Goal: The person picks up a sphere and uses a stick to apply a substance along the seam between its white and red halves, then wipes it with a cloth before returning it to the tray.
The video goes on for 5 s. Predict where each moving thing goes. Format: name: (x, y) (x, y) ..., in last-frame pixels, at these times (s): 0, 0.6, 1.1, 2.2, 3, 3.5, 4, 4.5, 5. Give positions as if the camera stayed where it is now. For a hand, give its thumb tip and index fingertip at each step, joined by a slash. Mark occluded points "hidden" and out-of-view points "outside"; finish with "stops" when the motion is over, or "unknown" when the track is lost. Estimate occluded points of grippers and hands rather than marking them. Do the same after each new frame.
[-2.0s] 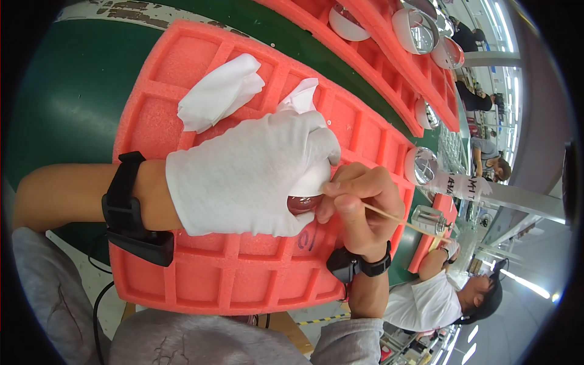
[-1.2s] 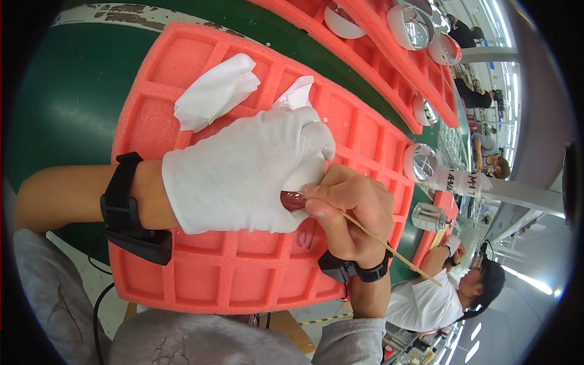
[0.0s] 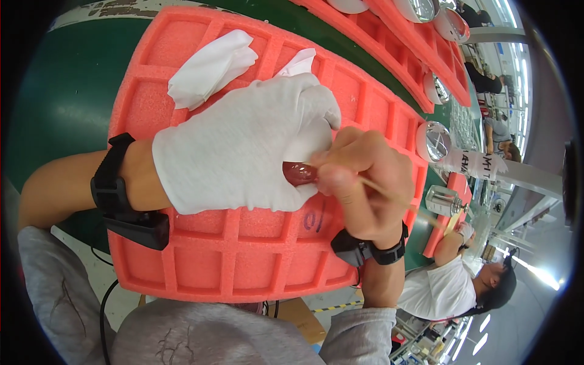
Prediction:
white and red sphere: (305, 158) (306, 156) (306, 165) (303, 172) (293, 186) stops
thin wooden stick: (365, 182) (388, 183) (382, 200) (391, 163) (405, 171) (409, 177) (408, 175) (406, 178) (405, 178)
left hand: (293, 181)/(325, 141) (295, 179)/(330, 140) (298, 183)/(332, 140) (310, 143)/(315, 141) (307, 137)/(318, 144) (304, 136)/(313, 147) (305, 134)/(316, 147) (305, 132)/(312, 143) (303, 136)/(310, 147)
right hand: (319, 168)/(327, 171) (320, 169)/(332, 168) (308, 173)/(321, 170) (355, 172)/(353, 153) (336, 183)/(340, 169) (329, 178)/(329, 171) (326, 180)/(330, 174) stops

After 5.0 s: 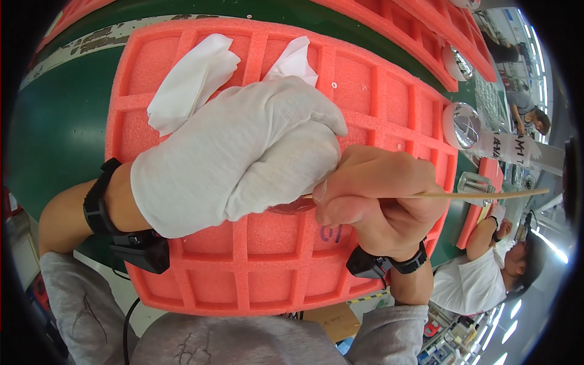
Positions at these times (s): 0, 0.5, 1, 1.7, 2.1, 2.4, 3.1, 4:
thin wooden stick: (429, 195) (430, 201) (432, 202) (429, 200) (429, 204) (428, 205) (427, 199) (424, 178)
right hand: (325, 206)/(333, 190) (319, 210)/(332, 196) (317, 210)/(326, 196) (322, 208)/(330, 196) (321, 214)/(334, 193) (313, 220)/(331, 194) (322, 206)/(328, 192) (320, 182)/(324, 175)

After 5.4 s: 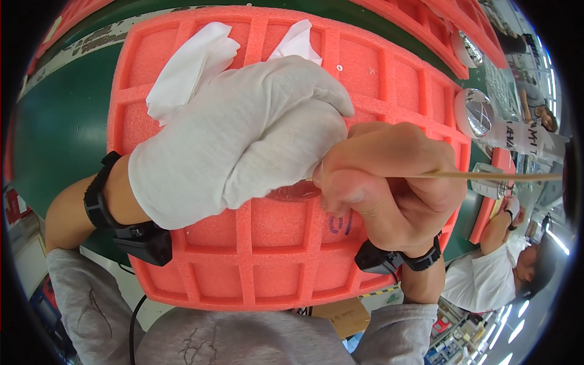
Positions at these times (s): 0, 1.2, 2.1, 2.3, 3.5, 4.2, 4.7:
left hand: (282, 137)/(295, 137) (291, 130)/(298, 132) (299, 133)/(309, 137) unknown
right hand: (325, 186)/(335, 178) (320, 186)/(331, 168) (321, 193)/(331, 175) (322, 190)/(335, 171) (321, 180)/(330, 167) (324, 178)/(331, 169) (325, 178)/(330, 172)

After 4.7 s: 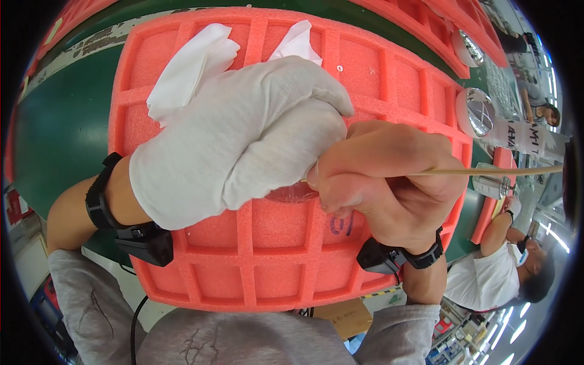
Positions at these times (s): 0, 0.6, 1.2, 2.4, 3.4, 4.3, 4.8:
white and red sphere: (292, 189) (294, 190) (301, 149) (288, 193) (293, 158) (313, 154) (317, 156)
thin wooden stick: (436, 172) (441, 165) (431, 104) (412, 237) (475, 124) (462, 181) (463, 164)
left hand: (290, 131)/(306, 126) (299, 127)/(314, 121) (313, 142)/(332, 113) (311, 125)/(329, 124) (281, 190)/(331, 118) (305, 179)/(334, 116) (302, 182)/(329, 120)
right hand: (326, 179)/(331, 172) (328, 182)/(332, 173) (399, 111)/(365, 135) (299, 226)/(316, 192) (459, 112)/(404, 113) (399, 167)/(355, 146) (420, 165)/(363, 146)

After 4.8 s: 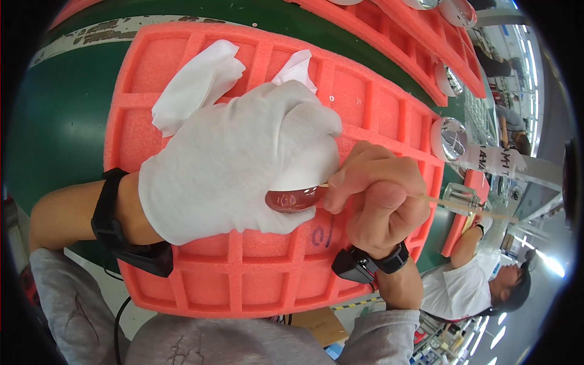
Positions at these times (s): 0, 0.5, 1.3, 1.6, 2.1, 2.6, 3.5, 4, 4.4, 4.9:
white and red sphere: (300, 179) (301, 176) (297, 168) (296, 170) (292, 168) (288, 177) (274, 175) (267, 180) (280, 175) (284, 187)
thin wooden stick: (427, 199) (424, 207) (425, 206) (430, 205) (401, 232) (429, 157) (370, 120) (349, 124) (359, 142) (314, 199)
left hand: (284, 201)/(314, 147) (282, 204)/(322, 145) (290, 200)/(322, 142) (290, 196)/(327, 133) (286, 202)/(325, 146) (264, 210)/(321, 151) (258, 211)/(320, 133) (241, 204)/(297, 149) (262, 205)/(313, 145) (276, 205)/(328, 170)
right hand: (391, 200)/(345, 178) (375, 207)/(340, 178) (374, 184)/(337, 176) (381, 178)/(344, 176) (334, 183)/(320, 176) (408, 132)/(392, 91) (379, 136)/(364, 121) (359, 142)/(345, 130) (372, 160)/(365, 158) (328, 212)/(327, 212)

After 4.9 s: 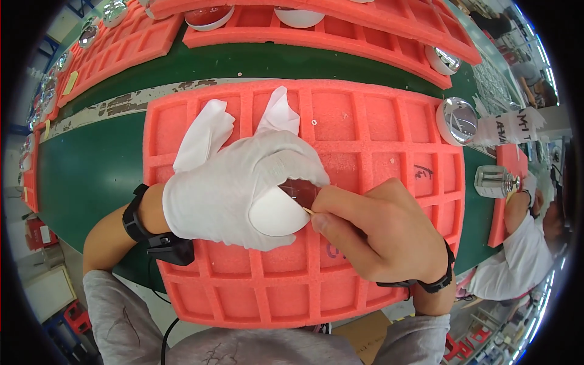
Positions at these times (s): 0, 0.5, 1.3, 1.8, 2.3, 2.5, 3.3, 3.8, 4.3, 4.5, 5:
white and red sphere: (284, 205) (289, 218) (289, 213) (287, 215) (284, 210) (285, 210) (290, 217) (291, 222) (289, 213) (290, 216) (292, 208)
thin wooden stick: (310, 212) (309, 219) (312, 219) (306, 219) (311, 221) (309, 219) (307, 217) (304, 220) (311, 219) (302, 215) (315, 196)
left hand: (284, 222)/(316, 185) (284, 214)/(314, 187) (286, 217)/(315, 189) (287, 208)/(314, 190) (284, 227)/(316, 188) (285, 227)/(318, 189) (288, 220)/(315, 190) stops
right hand: (325, 222)/(324, 222) (323, 231)/(318, 228) (322, 226)/(317, 226) (321, 232)/(314, 228) (323, 229)/(321, 231) (321, 228)/(321, 231) (319, 226)/(319, 232) (312, 231)/(315, 236) (320, 229)/(320, 241) (314, 223)/(316, 236) (316, 204)/(321, 231)

